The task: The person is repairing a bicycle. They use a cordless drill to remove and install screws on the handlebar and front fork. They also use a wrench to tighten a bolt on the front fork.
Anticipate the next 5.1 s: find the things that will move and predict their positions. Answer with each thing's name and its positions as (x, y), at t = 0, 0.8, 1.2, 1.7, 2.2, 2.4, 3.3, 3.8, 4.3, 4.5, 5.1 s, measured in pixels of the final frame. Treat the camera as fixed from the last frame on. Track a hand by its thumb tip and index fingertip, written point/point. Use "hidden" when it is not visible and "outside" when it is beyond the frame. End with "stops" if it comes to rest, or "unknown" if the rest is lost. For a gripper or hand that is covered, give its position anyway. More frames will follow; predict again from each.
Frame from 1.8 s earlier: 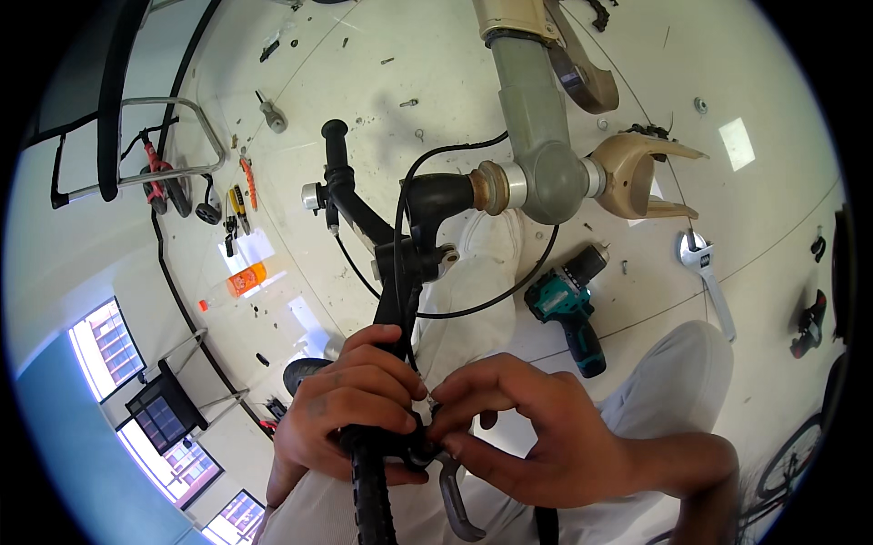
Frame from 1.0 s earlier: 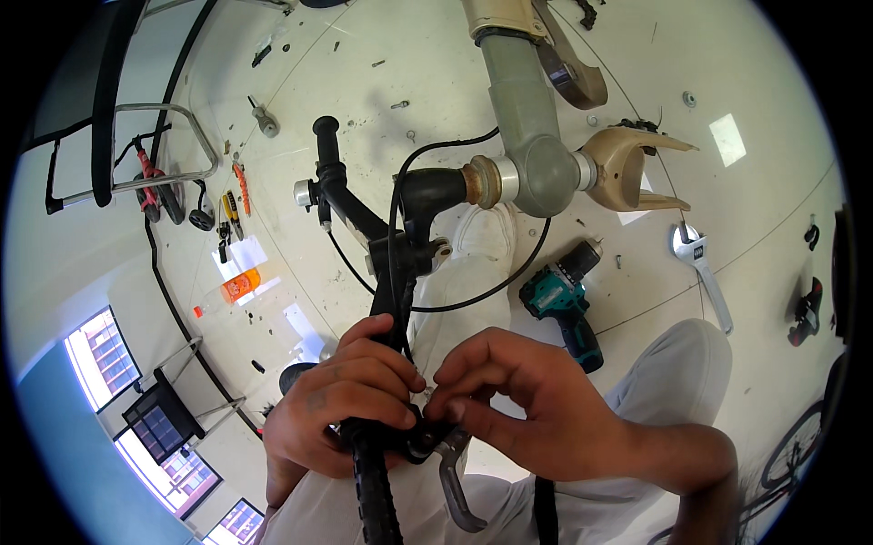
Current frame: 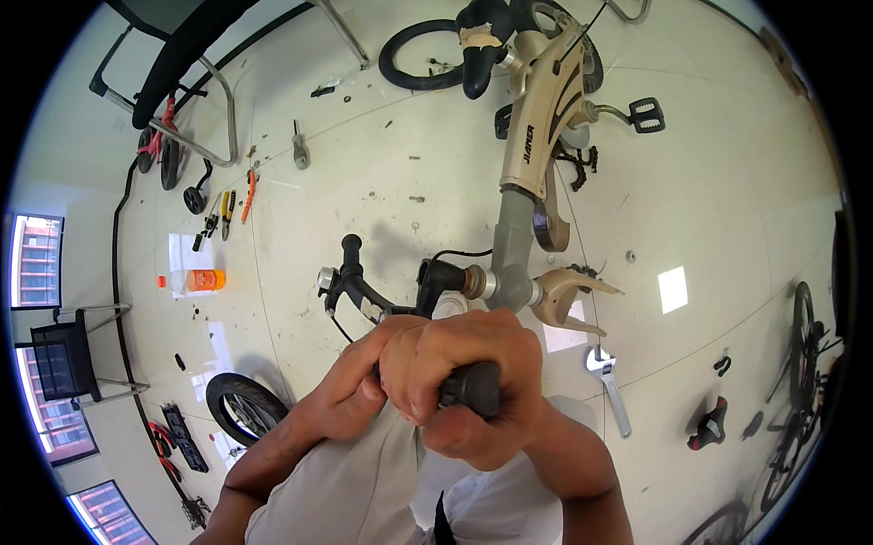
teal cordless drill: (490, 377) (490, 377) (490, 377) (490, 377) (470, 364) (488, 359) stops
left hand: (376, 391)/(430, 335) (377, 372)/(423, 327) (360, 377)/(402, 330) (307, 351)/(365, 342) (181, 441)/(189, 417) (147, 488)/(148, 464) outside outside outside outside outside
right hand: (408, 447)/(410, 407) (505, 410)/(480, 324) (453, 423)/(393, 348) (458, 482)/(431, 413) (474, 395)/(505, 369) (484, 397)/(508, 376) (475, 382)/(504, 368) (477, 388)/(506, 369) stops

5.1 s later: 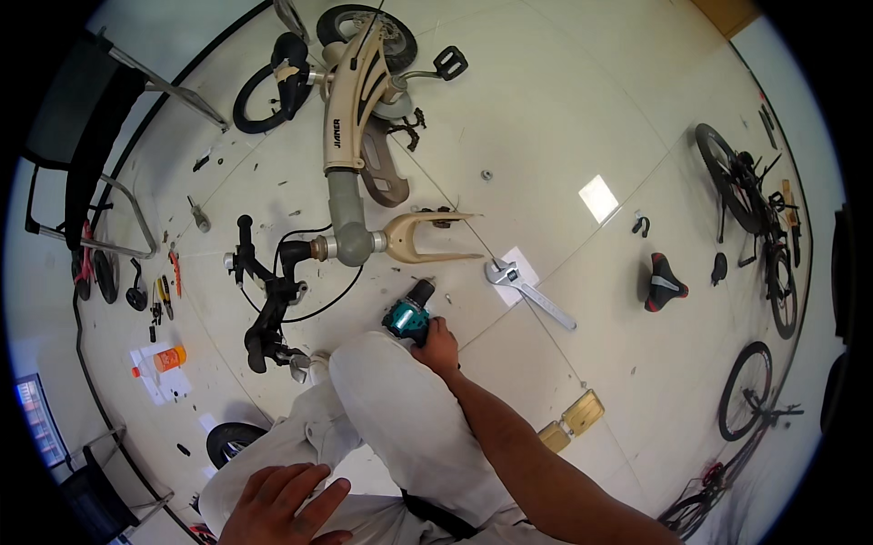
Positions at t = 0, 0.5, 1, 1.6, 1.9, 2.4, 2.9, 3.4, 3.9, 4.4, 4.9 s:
teal cordless drill: (409, 319) (407, 319) (414, 317) (428, 322) (428, 321) (427, 325) (421, 332) (419, 337) (414, 344) (388, 361) (392, 364)
left hand: (335, 536)/(343, 485) (295, 517)/(299, 482) (387, 334)/(380, 305) (414, 314)/(403, 288) (418, 311)/(408, 287) (420, 297)/(410, 277) (420, 297)/(408, 277) (413, 299)/(404, 278) (401, 313)/(390, 291) (366, 339)/(356, 326) (239, 278)/(227, 268)
right hand: (415, 346)/(430, 321) (419, 344)/(432, 319) (423, 352)/(435, 325) (491, 325)/(501, 315) (492, 326)/(503, 317) (455, 353)/(462, 339) (430, 359)/(441, 343) (430, 359)/(439, 338) (427, 365)/(433, 339) (423, 371)/(418, 349) (423, 371)/(420, 348)

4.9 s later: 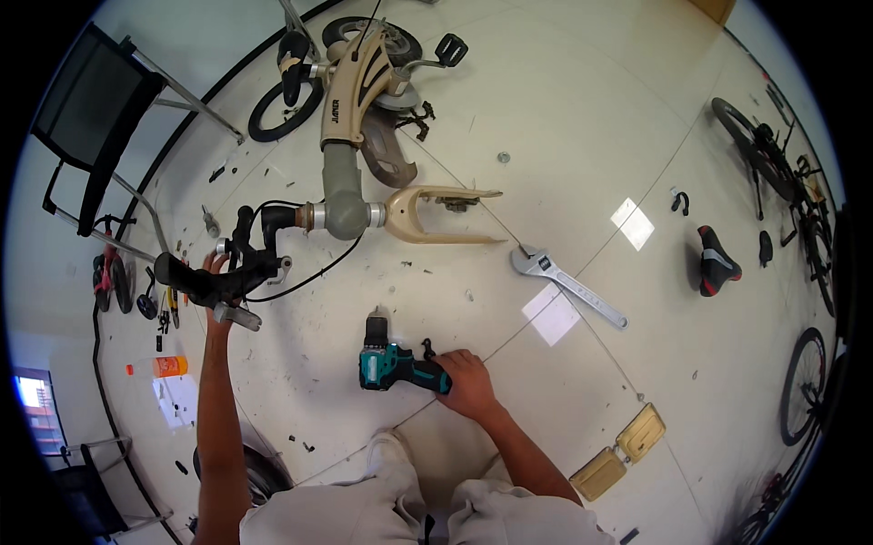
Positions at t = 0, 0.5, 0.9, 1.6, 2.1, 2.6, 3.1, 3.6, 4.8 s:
beige children's bicycle: (340, 146) (344, 145) (336, 142) (339, 144) (339, 140) (322, 168) (563, 207) (603, 278) (641, 233)
teal cordless drill: (393, 367) (398, 368) (380, 370) (387, 370) (391, 399) (391, 399) (391, 399) (391, 399) (367, 343)
left hand: (236, 276)/(223, 262) (242, 290)/(209, 269) (252, 313)/(226, 293) (263, 357)/(252, 323) (193, 366)/(237, 333) (143, 440)/(177, 407) unknown
right hand: (441, 388)/(436, 359) (441, 386)/(435, 360) (440, 385)/(435, 359) (435, 391)/(435, 355) (414, 246)/(430, 230) (400, 309)/(427, 300) (521, 277)/(523, 269) (554, 328)/(543, 312) (623, 365)/(617, 367)

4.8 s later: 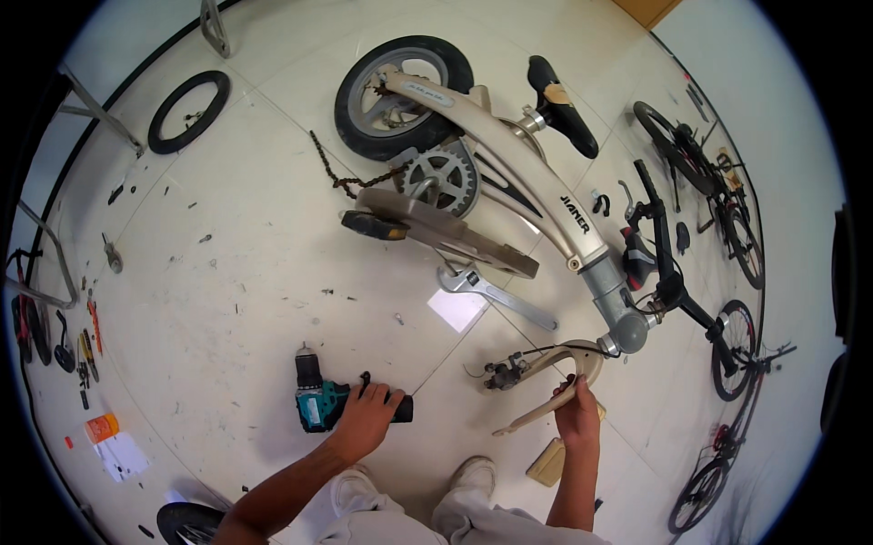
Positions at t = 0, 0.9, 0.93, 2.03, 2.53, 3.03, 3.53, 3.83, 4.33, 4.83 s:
beige children's bicycle: (591, 259) (588, 241) (588, 241) (577, 232) (568, 246) (584, 238) stops
teal cordless drill: (329, 405) (372, 418) (377, 418) (635, 487) (621, 452) (562, 455) (560, 446) (560, 444) (582, 437) (615, 445)
left hand: (385, 424)/(400, 394) (329, 383)/(338, 383) (326, 375)/(339, 377) (570, 439)/(561, 438) (530, 358)/(525, 353) (557, 371)/(543, 365) (560, 373)/(542, 367) (557, 372)/(540, 368) (536, 382)/(534, 373) (566, 358)/(559, 355)
right hand: (581, 381)/(572, 381) (397, 438)/(396, 399) (401, 439)/(399, 399) (616, 500)/(620, 484) (597, 482)/(600, 445) (553, 472)/(569, 437) (551, 464)/(571, 427) (551, 465)/(567, 428) (557, 458)/(563, 430) (576, 463)/(581, 445)

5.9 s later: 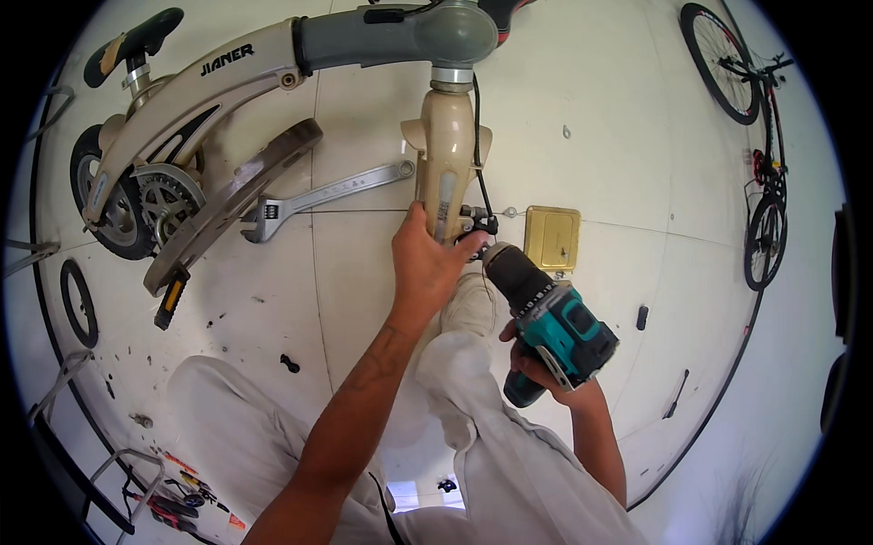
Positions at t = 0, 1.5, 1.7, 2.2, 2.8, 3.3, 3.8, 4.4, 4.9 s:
beige children's bicycle: (300, 45) (344, 43) (379, 45) (403, 49) (393, 41) outside (340, 5) (434, 14) outside
teal cordless drill: (559, 334) (593, 306) (574, 277) (547, 271) (534, 283) stops
left hand: (477, 236)/(445, 216) (484, 236)/(473, 221) (489, 239)/(481, 222) (506, 233)/(502, 216) (429, 259)/(431, 249) (259, 406)/(264, 401) (231, 499)/(228, 497) (222, 493)/(220, 492) (204, 483)/(202, 482)
right hand: (520, 360)/(517, 336) (571, 327)/(568, 313) (564, 295)/(583, 270) (549, 273)/(555, 251) (498, 206)/(505, 198) (470, 197)/(488, 199) (431, 184)/(450, 173) (535, 173)/(548, 163) (519, 180)/(527, 181)

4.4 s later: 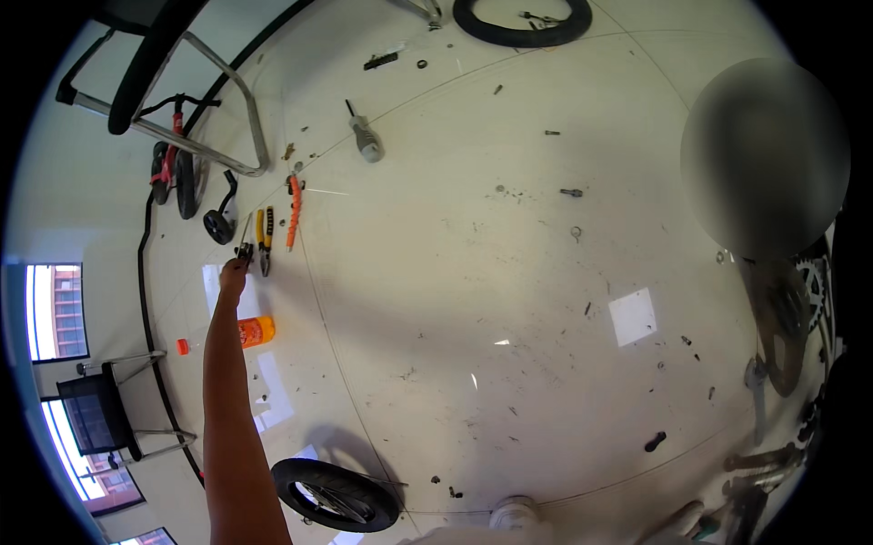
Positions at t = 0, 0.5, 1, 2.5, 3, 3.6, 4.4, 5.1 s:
silver hex key wrench: (247, 229) (286, 245) (641, 428) (732, 507) (729, 501) (731, 503) (749, 501) (749, 502)
left hand: (248, 266)/(247, 260) (280, 263)/(277, 255) (589, 521)/(597, 452) (716, 509)/(724, 502) (714, 506)/(722, 497) (707, 514)/(725, 503) (725, 510)/(746, 501) (725, 513)/(743, 504)

